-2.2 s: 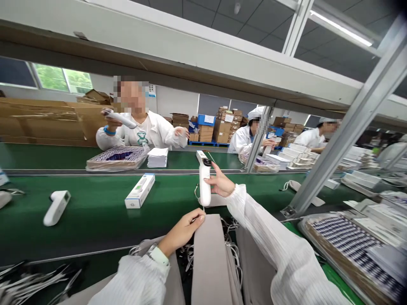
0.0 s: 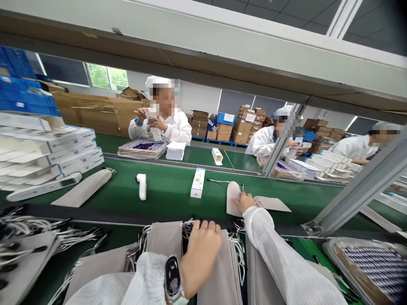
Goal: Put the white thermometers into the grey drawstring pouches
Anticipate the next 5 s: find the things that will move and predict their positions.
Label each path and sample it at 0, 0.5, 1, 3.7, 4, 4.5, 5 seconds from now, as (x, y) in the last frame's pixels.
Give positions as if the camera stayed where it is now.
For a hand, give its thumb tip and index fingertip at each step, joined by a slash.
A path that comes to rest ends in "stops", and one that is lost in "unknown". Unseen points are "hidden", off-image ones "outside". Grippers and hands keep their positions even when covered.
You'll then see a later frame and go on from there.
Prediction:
grey drawstring pouch: (233, 199) (313, 204) stops
white thermometer: (142, 186) (142, 186) (185, 174) hidden hidden hidden hidden
grey drawstring pouch: (221, 273) (221, 273) (217, 260) hidden (251, 192) (232, 194) (233, 195)
white thermometer: (45, 187) (45, 187) (45, 187) (45, 187) (45, 187) (45, 187) (158, 203)
left hand: (213, 244)/(214, 235) (217, 238)/(224, 227) (209, 244)/(218, 233) unknown
right hand: (235, 198)/(240, 195) (160, 190)/(163, 187) (189, 177)/(195, 166) unknown

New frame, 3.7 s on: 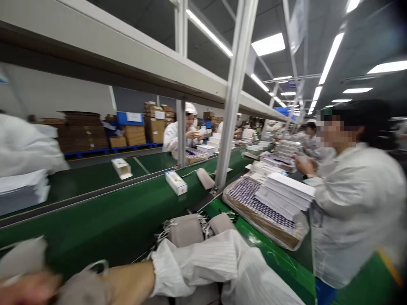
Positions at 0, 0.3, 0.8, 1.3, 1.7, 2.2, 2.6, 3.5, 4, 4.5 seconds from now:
grey drawstring pouch: hidden (112, 216) (129, 215) (99, 230) stops
grey drawstring pouch: hidden outside outside outside outside outside outside outside (191, 166) (190, 183)

